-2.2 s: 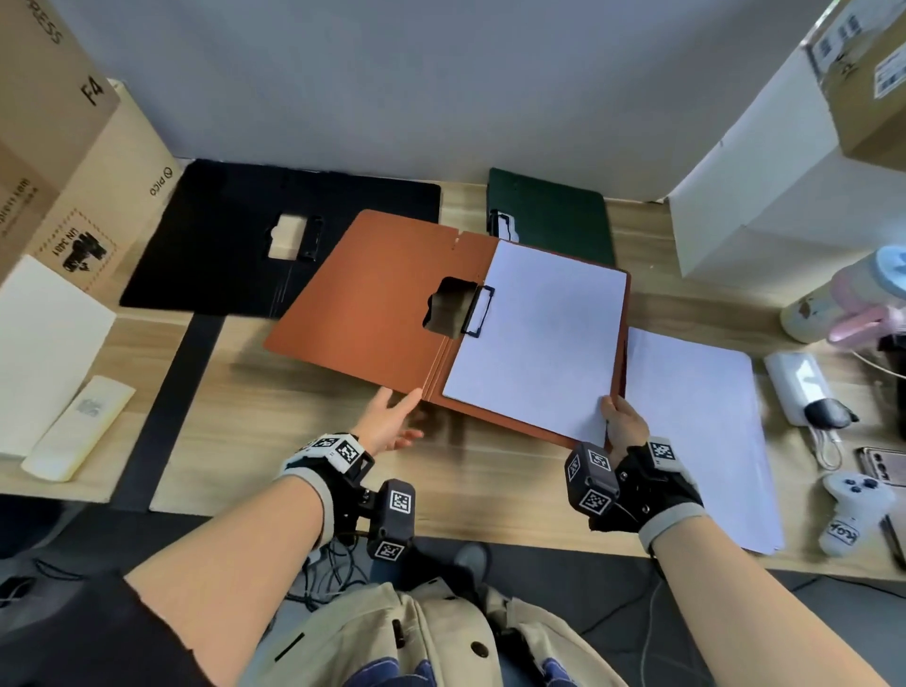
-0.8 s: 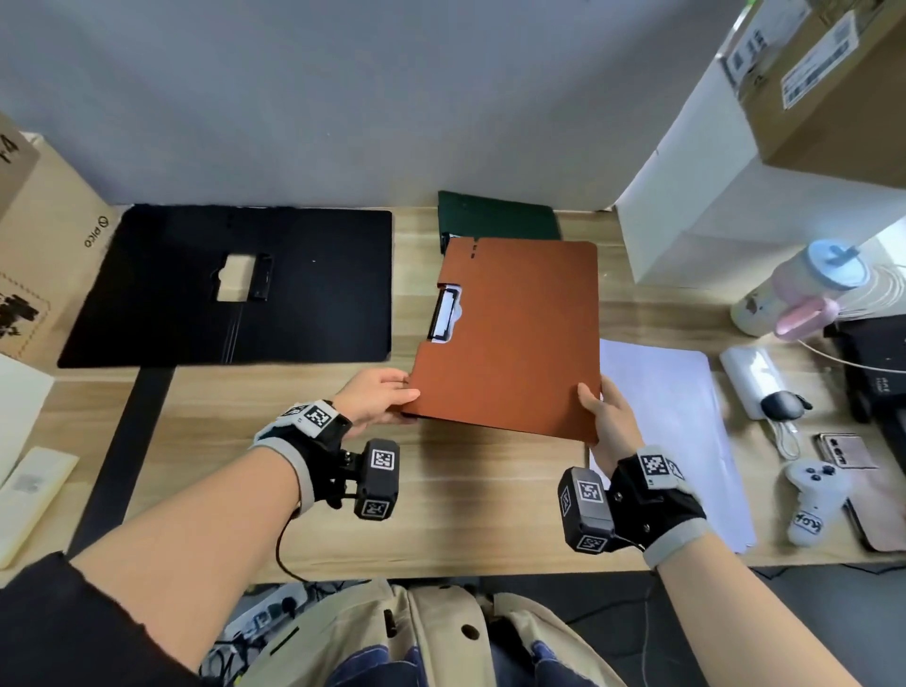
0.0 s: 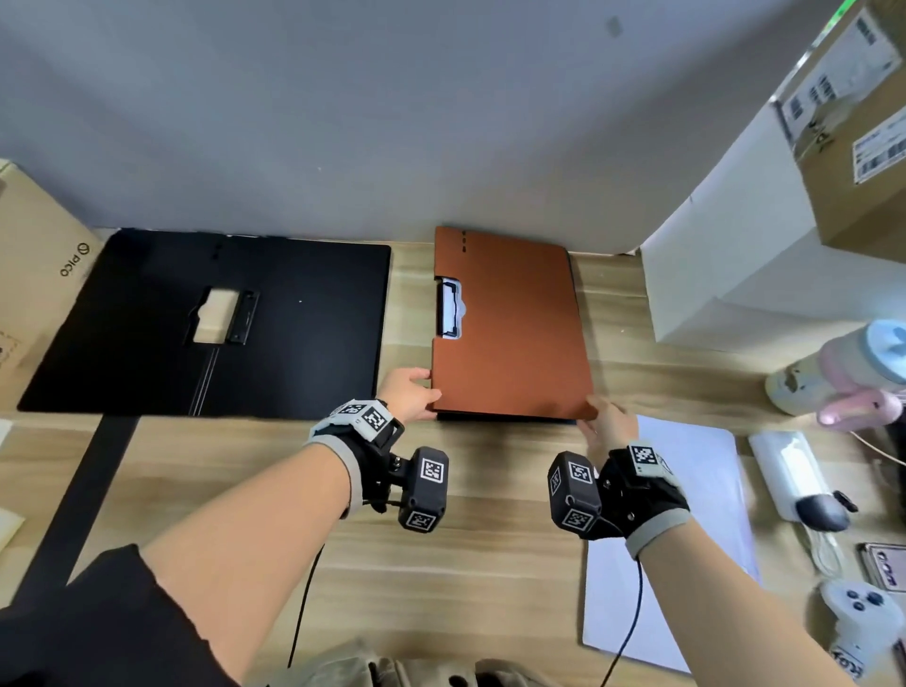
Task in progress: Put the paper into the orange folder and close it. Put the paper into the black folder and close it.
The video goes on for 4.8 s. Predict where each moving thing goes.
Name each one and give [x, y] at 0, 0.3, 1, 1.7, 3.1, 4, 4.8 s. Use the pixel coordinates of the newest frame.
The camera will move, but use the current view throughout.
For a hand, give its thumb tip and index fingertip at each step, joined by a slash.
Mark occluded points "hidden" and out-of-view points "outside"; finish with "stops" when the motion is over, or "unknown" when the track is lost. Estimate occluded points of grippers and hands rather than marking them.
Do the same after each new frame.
green folder with black inside: [219, 326] [219, 326] [219, 326] [224, 324] [304, 481] [299, 474] [299, 474]
white paper sheets: [679, 524] [679, 524] [679, 524] [679, 524] [679, 524] [656, 525] [648, 522]
left hand: [438, 398]/[428, 376] [442, 406]/[429, 381] [287, 430]/[294, 428] [216, 409]/[236, 408] [315, 482]/[309, 468] [589, 567]/[606, 579] [596, 584]/[603, 575]
right hand: [588, 403]/[588, 399] [582, 401]/[588, 399] [410, 439]/[395, 437] [337, 387]/[354, 377] [481, 513]/[476, 500] [750, 626]/[743, 604] [740, 619]/[733, 602]

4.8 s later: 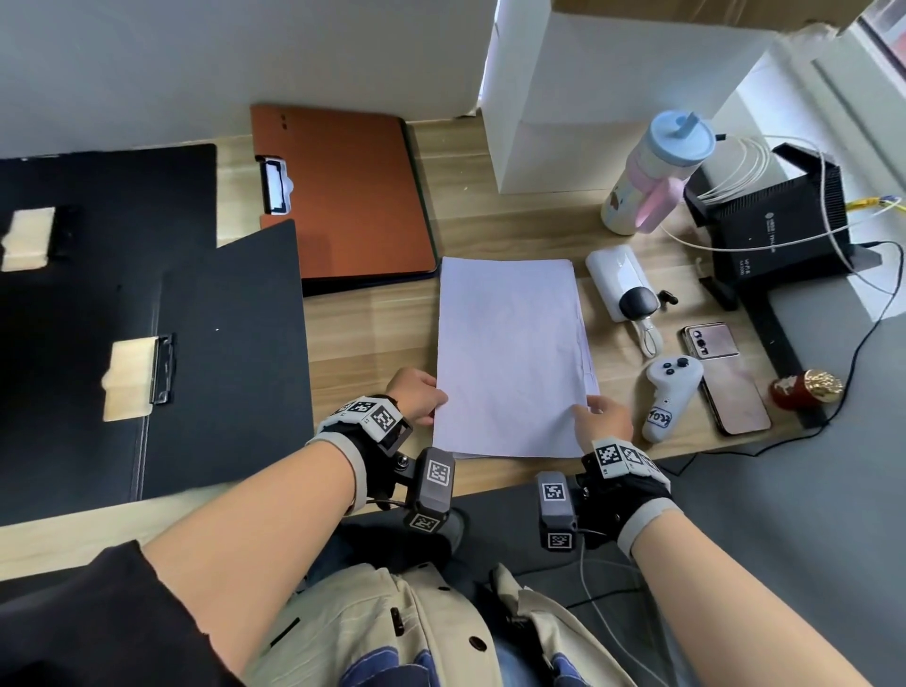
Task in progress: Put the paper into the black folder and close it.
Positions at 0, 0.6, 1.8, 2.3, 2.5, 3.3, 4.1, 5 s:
white paper sheets: [511, 357] [502, 359] [485, 301] [483, 285] [455, 289] [287, 357] [305, 352] [281, 354]
left hand: [441, 401]/[449, 394] [435, 404]/[435, 399] [416, 333]/[414, 301] [410, 318]/[409, 315] [370, 302]/[373, 298] [134, 382]/[132, 385] [177, 360]/[161, 359] [173, 362]/[170, 365]
right hand: [579, 407]/[580, 399] [578, 406]/[585, 400] [526, 313]/[524, 308] [500, 329]/[499, 314] [487, 320]/[478, 310] [298, 356]/[303, 354] [302, 341]/[327, 334] [288, 347]/[312, 334]

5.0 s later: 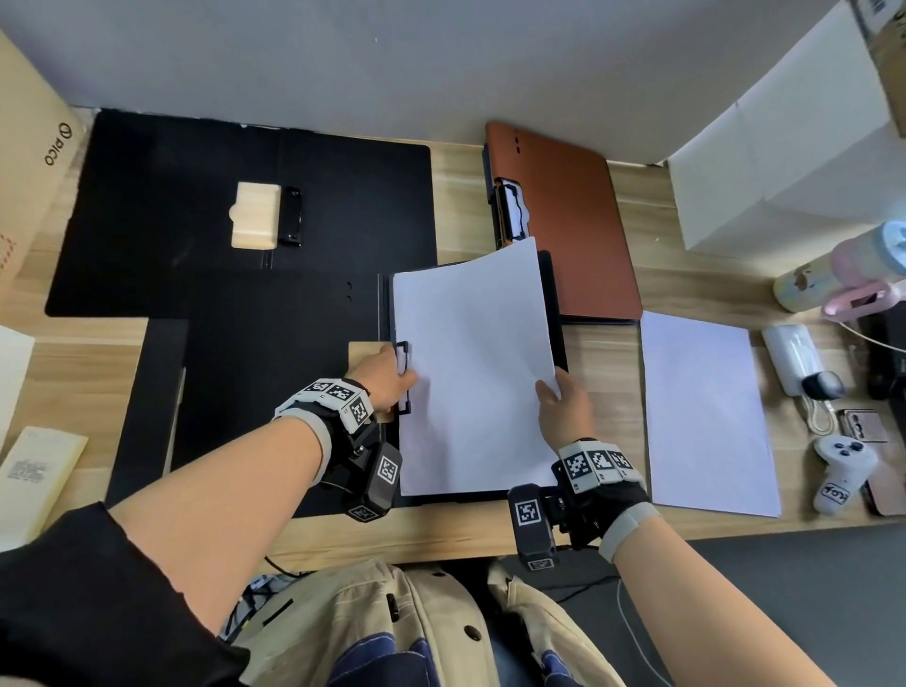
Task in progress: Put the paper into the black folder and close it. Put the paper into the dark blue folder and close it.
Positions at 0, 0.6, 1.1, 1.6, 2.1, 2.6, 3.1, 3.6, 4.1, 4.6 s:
green folder with black inside: [371, 375] [378, 377] [391, 349] [502, 264] [534, 278] [622, 273] [637, 268] [575, 226] stops
white paper sheets: [474, 373] [476, 376] [499, 342] [601, 277] [609, 315] [686, 332] hidden hidden hidden hidden
left hand: [408, 373]/[393, 372] [413, 372]/[386, 361] [402, 339]/[408, 368] [452, 338]/[461, 389] [481, 342]/[465, 299] [517, 358]/[536, 312] [552, 325]/[541, 315] [534, 279]/[516, 272] [524, 284]/[509, 299] [387, 322]/[390, 331]
right hand: [547, 385]/[552, 370] [553, 378]/[565, 371] [576, 384]/[570, 377] [682, 326]/[676, 322] [678, 362]/[658, 360] [800, 326]/[703, 330] [712, 332]/[705, 314] [654, 308]/[651, 294] [639, 297]/[639, 296] [542, 292]/[527, 288]

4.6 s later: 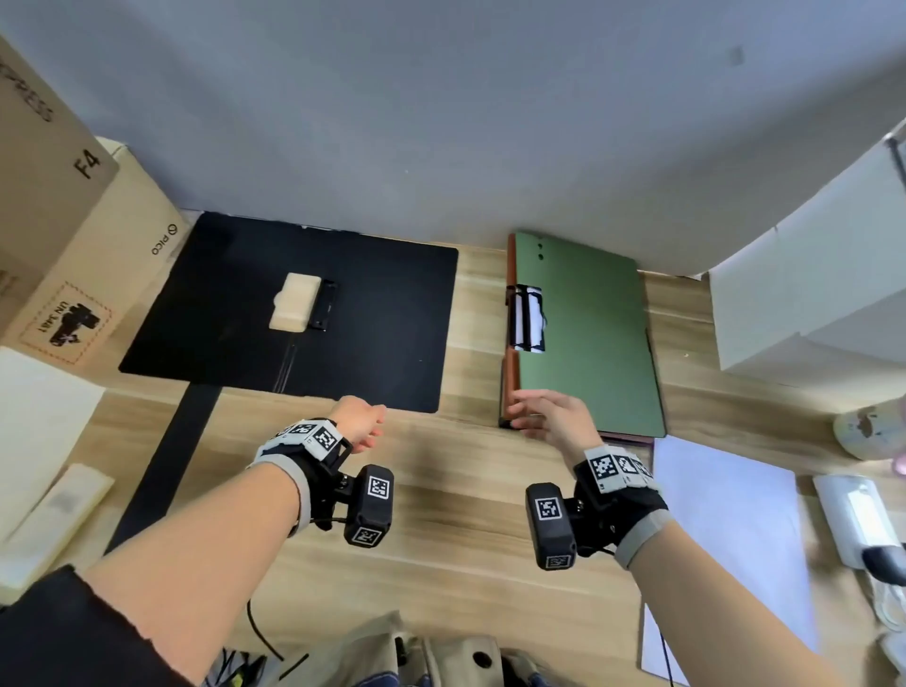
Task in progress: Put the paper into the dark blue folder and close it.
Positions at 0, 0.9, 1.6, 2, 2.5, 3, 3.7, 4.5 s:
dark blue folder with black inside: [302, 309] [306, 309] [322, 415] [328, 444] stops
white paper sheets: [729, 545] [729, 545] [729, 545] [729, 545] [729, 545] [717, 566] [747, 589] [650, 477]
left hand: [380, 412]/[378, 423] [278, 371]/[297, 367] [319, 430]/[332, 423] [333, 463]/[339, 449] [422, 458]/[441, 472] [627, 539]/[614, 536] [681, 606]/[681, 592] [586, 489]/[580, 473]
right hand: [527, 406]/[512, 400] [424, 379]/[426, 370] [461, 473]/[473, 469] [490, 497]/[494, 493] [578, 539]/[575, 529] [820, 657]/[819, 642] [798, 666]/[791, 660] [699, 540]/[693, 522]

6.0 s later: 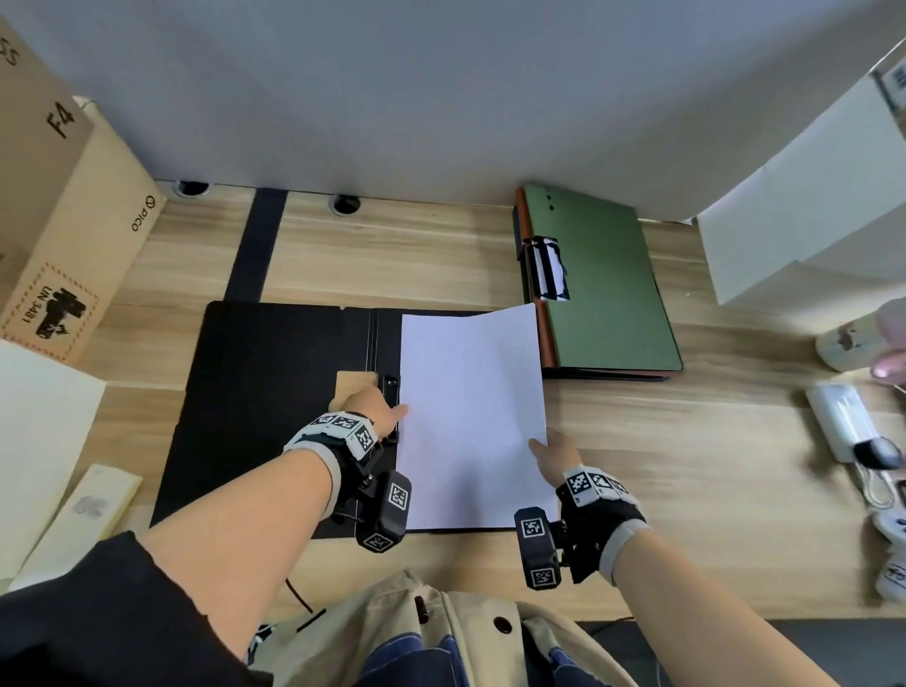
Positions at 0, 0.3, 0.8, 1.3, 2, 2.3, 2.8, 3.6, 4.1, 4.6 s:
dark blue folder with black inside: [361, 411] [361, 411] [361, 411] [361, 411] [352, 416] [367, 387] [465, 313] [533, 386] [583, 309] [614, 278]
white paper sheets: [473, 418] [472, 418] [463, 414] [456, 416] [449, 420] [469, 377] [558, 326] hidden hidden hidden
left hand: [403, 405]/[382, 424] [397, 405]/[379, 426] [389, 405]/[373, 423] [393, 409]/[378, 426] [373, 403]/[366, 410] [424, 421]/[418, 452] [401, 407]/[391, 408] [429, 437]/[427, 400] [493, 380]/[492, 347] [570, 324]/[555, 314]
right hand: [536, 442]/[530, 436] [533, 441]/[528, 432] [520, 436]/[518, 429] [510, 430]/[518, 426] [514, 451]/[506, 442] [541, 393]/[530, 385] [641, 374]/[629, 355] [647, 422]/[598, 415] [649, 423]/[655, 406] [688, 352]/[689, 339]

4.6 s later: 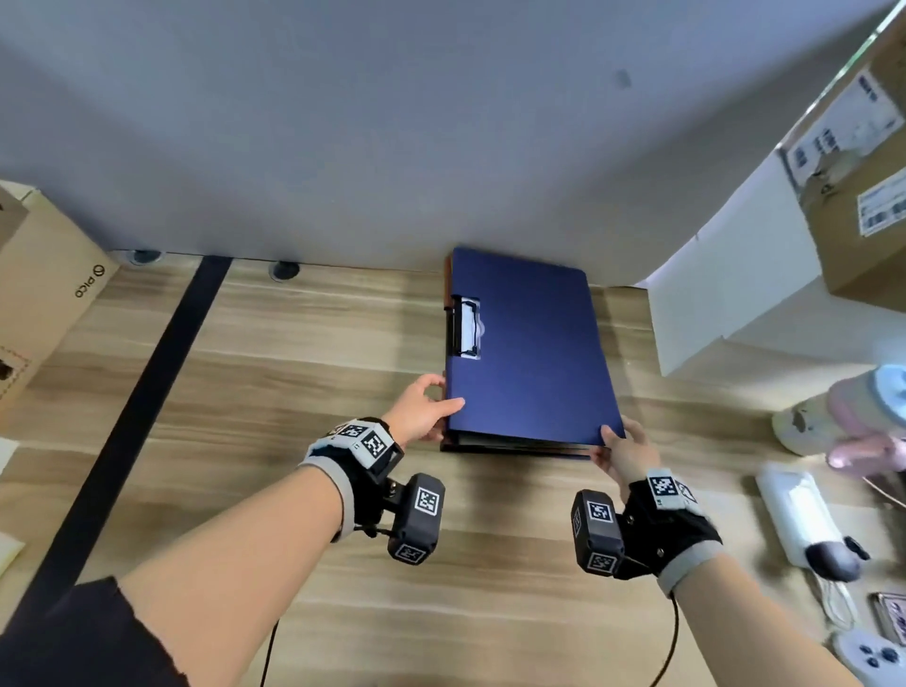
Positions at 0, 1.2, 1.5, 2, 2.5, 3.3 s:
dark blue folder with black inside: [528, 348] [513, 352] [509, 355] [488, 357] stops
left hand: [462, 399]/[451, 387] [459, 384]/[431, 362] [451, 388]/[430, 369] [432, 377]/[405, 340] [433, 339]/[414, 298] [435, 361]/[401, 344]
right hand: [605, 431]/[608, 416] [550, 412]/[589, 392] [542, 413]/[582, 391] [524, 417]/[559, 381] [538, 367]/[560, 353] [541, 375]/[558, 371]

